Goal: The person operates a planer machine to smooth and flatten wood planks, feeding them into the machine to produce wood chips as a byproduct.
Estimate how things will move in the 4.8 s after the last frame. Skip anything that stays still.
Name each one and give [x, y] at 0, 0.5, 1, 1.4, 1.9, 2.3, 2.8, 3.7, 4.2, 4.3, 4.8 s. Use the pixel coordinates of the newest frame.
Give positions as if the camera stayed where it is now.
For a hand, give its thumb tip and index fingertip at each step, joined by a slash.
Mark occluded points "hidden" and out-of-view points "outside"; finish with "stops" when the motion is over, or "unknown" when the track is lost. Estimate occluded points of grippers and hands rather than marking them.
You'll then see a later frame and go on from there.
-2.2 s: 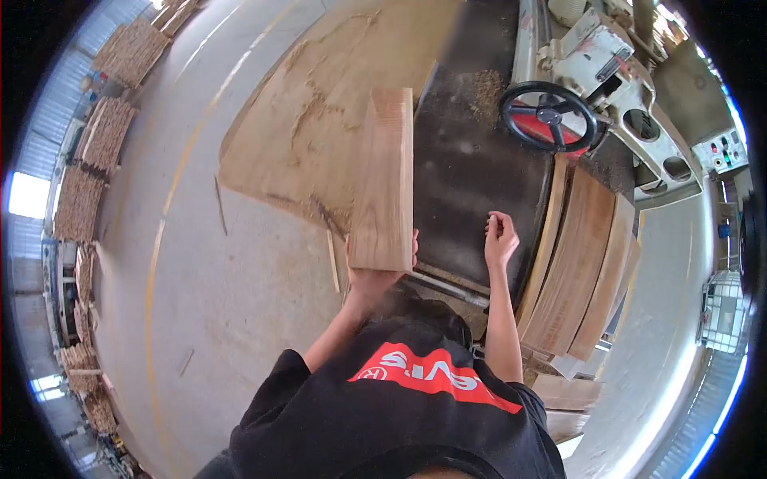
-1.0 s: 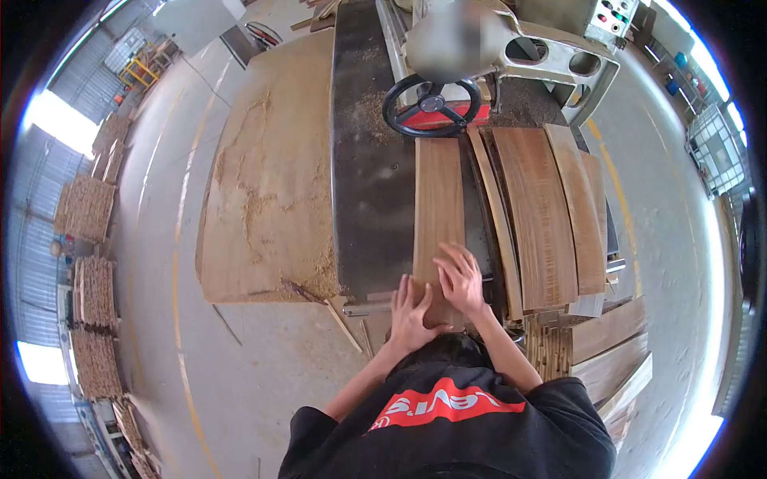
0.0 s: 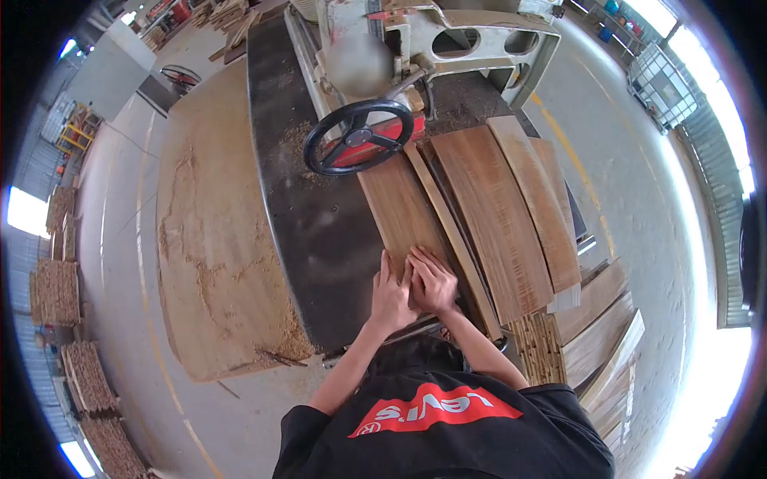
tan plank with a knot: [541, 198] [541, 198] [541, 198] [541, 198] [542, 193] [521, 248] [419, 294] [404, 290] [410, 283] [405, 276] [401, 269]
left hand: [417, 304]/[408, 260] [401, 251]/[387, 215] [414, 285]/[385, 257] [414, 286]/[387, 257] [409, 291]/[388, 264] [439, 356]/[425, 311] [463, 401]/[418, 330] [415, 355]/[386, 331] [442, 382]/[426, 332] [438, 375]/[415, 324] [443, 352]/[406, 308]
right hand: [418, 269]/[414, 255] [394, 219]/[393, 210] [522, 252]/[532, 236] [541, 248]/[567, 227] [551, 248]/[567, 230] [552, 315]/[529, 297] [477, 327]/[447, 324] [440, 324]/[441, 318] [403, 340]/[395, 332] [397, 344]/[392, 334] [446, 376]/[446, 369]

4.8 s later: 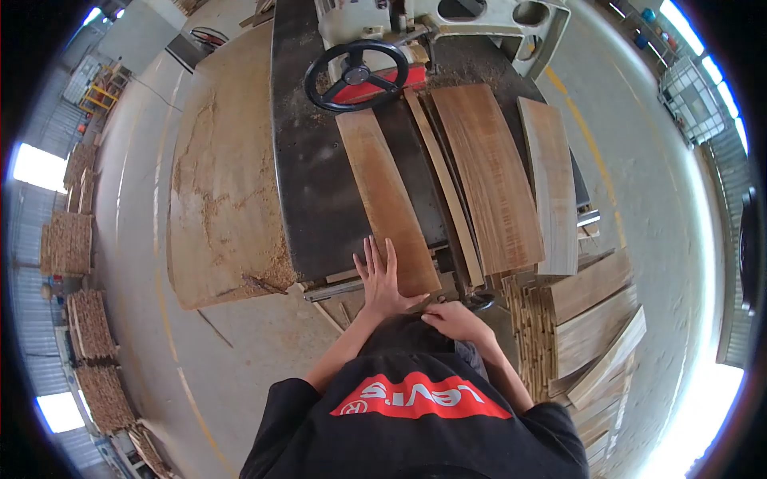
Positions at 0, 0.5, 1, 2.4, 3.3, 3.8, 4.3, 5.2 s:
tan plank with a knot: [386, 198] [382, 191] [376, 180] [379, 135] [370, 114] hidden hidden hidden
narrow pale wood strip: [448, 186] [447, 171] [415, 186] [417, 170] [424, 180] [480, 179] [554, 171] [550, 185]
wide reddish-brown plank: [490, 174] [490, 174] [490, 174] [490, 174] [490, 174] [490, 174] [490, 174] [509, 164]
left hand: [423, 295]/[387, 238] [416, 296]/[381, 234] [405, 294]/[382, 231] [393, 198]/[369, 137] [384, 166]/[355, 138] [382, 164]/[358, 138] stops
right hand: [423, 320]/[425, 315] [468, 238]/[478, 228] [433, 249]/[444, 227] [418, 248]/[416, 215] [443, 275]/[463, 219] [486, 295]/[510, 254] [536, 235]/[557, 208] [506, 257]/[515, 236]

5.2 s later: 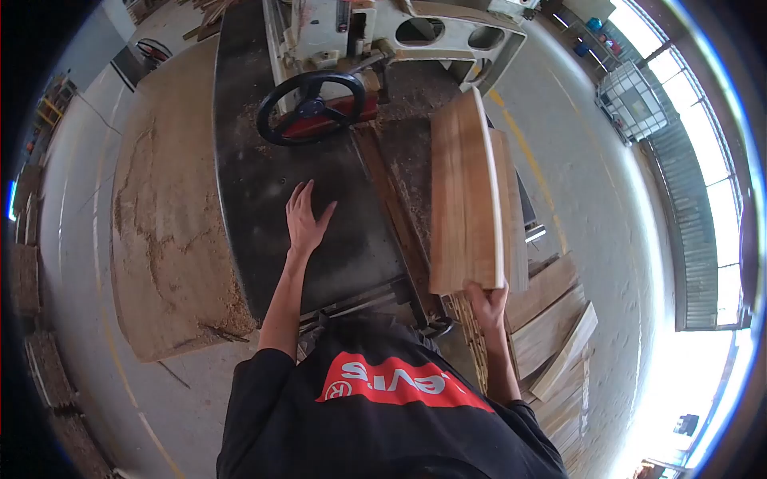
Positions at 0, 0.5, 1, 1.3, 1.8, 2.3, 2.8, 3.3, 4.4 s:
wide reddish-brown plank: [465, 198] [461, 269] [391, 288] [361, 269] [350, 218] [311, 173] [300, 157] [300, 157] hidden
narrow light brown plank: hidden hidden [183, 152] [183, 152] [183, 152] [183, 152] [179, 160] [219, 252] [372, 224]
left hand: [332, 203]/[311, 180] [423, 369]/[411, 280] [416, 386]/[362, 322] [378, 358]/[343, 307] [369, 309]/[335, 257] [263, 217]/[243, 189] [208, 211]/[183, 198] [222, 276]/[242, 248] [389, 284]/[376, 265]
right hand: [466, 288]/[473, 266] [482, 357]/[486, 331] [433, 366]/[435, 335] [400, 343]/[389, 333] [385, 295]/[381, 307] [367, 239]/[366, 252] [350, 199]/[348, 213] [296, 318]/[272, 282] [397, 309]/[383, 323]

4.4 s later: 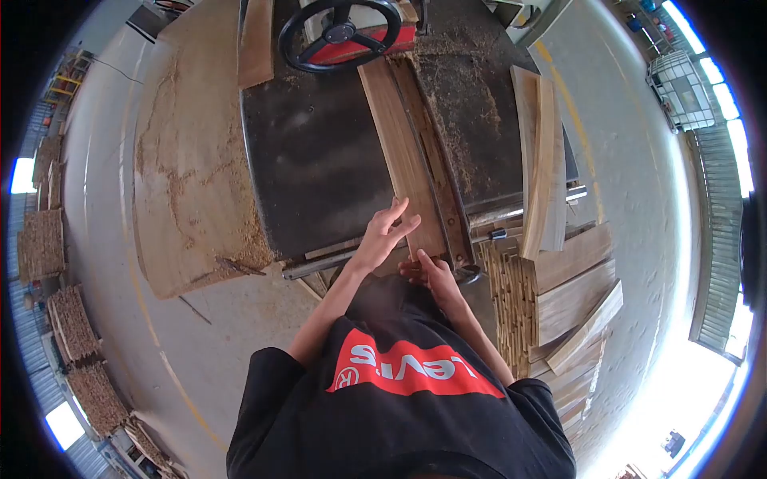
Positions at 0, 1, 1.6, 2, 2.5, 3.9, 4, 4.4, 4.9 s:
narrow light brown plank: [401, 153] [354, 86] [354, 77] hidden hidden hidden hidden hidden hidden
tan plank: [255, 42] [239, 36] [251, 157] [257, 198] [325, 193] [381, 118] [382, 105] [392, 94] [380, 69]
left hand: [414, 220]/[403, 200] [272, 75]/[242, 72] [279, 234]/[306, 208] [274, 273]/[316, 237] [380, 275]/[358, 232] [406, 173]/[376, 158] [404, 162]/[376, 151] [393, 125]/[367, 106] [365, 160]/[351, 140]
right hand: [422, 249]/[406, 263] [387, 137]/[377, 157] [363, 184]/[359, 190] [354, 244]/[354, 233] [384, 310]/[383, 270] [405, 199]/[394, 213] [402, 185]/[389, 199] [399, 155]/[391, 167] [517, 222]/[569, 202]

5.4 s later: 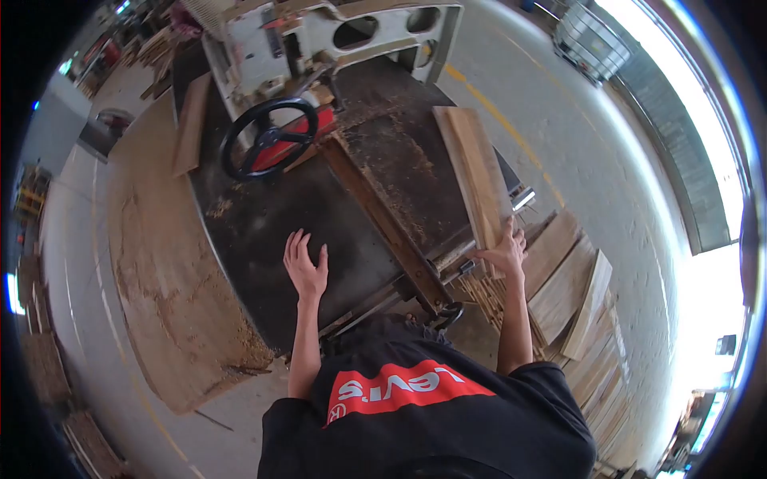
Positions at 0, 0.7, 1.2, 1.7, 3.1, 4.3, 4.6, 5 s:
narrow pale wood strip: [479, 180] [465, 200] [464, 209] stops
reddish streaked plank: [191, 125] [191, 125] [182, 169] [181, 170] [332, 296] [356, 221] [330, 189] [306, 175]
left hand: [322, 246]/[308, 234] [323, 253]/[308, 239] [223, 221]/[204, 214] [223, 217]/[197, 222] [392, 361]/[335, 347] [385, 311]/[361, 286] [357, 275]/[335, 249] [339, 243]/[315, 218]
right hand: [477, 257]/[514, 215] [465, 285]/[499, 241] [417, 263]/[440, 238] [397, 275]/[421, 245] [407, 274]/[425, 247] [411, 267]/[426, 249] [409, 263]/[426, 248] [407, 261]/[424, 248]

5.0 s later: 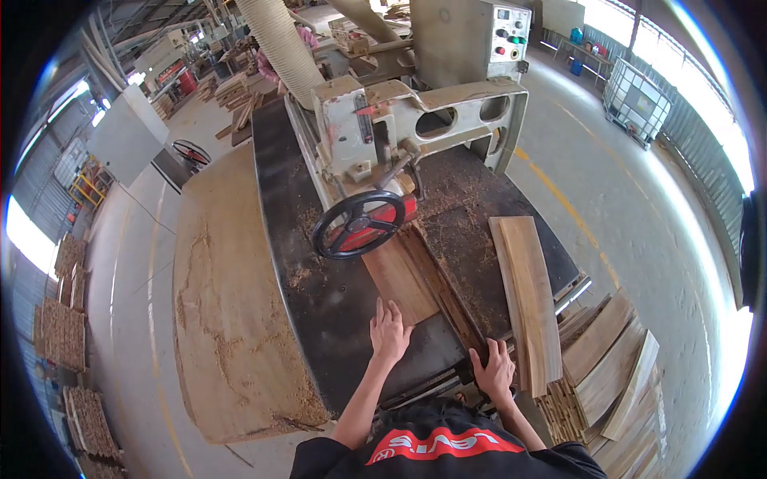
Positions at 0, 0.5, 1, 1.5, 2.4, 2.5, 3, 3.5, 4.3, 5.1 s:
narrow pale wood strip: [526, 303] [526, 303] [522, 288] [517, 291] [493, 313] stops
wide greyish plank: [539, 296] [539, 296] [539, 296] [539, 296] [520, 283] [519, 284] [525, 281] [531, 282] [406, 353] [399, 313]
left hand: [410, 328]/[391, 301] [406, 316]/[377, 289] [405, 316]/[380, 291] [405, 315]/[384, 293] [405, 314]/[385, 293] [405, 314]/[385, 293] [403, 314]/[384, 293] [407, 333]/[387, 311] [446, 443]/[399, 405] [441, 401]/[408, 368]
right hand: [472, 351]/[489, 339] [479, 352]/[489, 342] [513, 341]/[544, 313] [507, 342]/[528, 323] [515, 336]/[546, 305] [521, 343]/[545, 305] [536, 341]/[548, 297] [549, 312]/[548, 298] [443, 380]/[439, 368] [432, 373]/[427, 353]

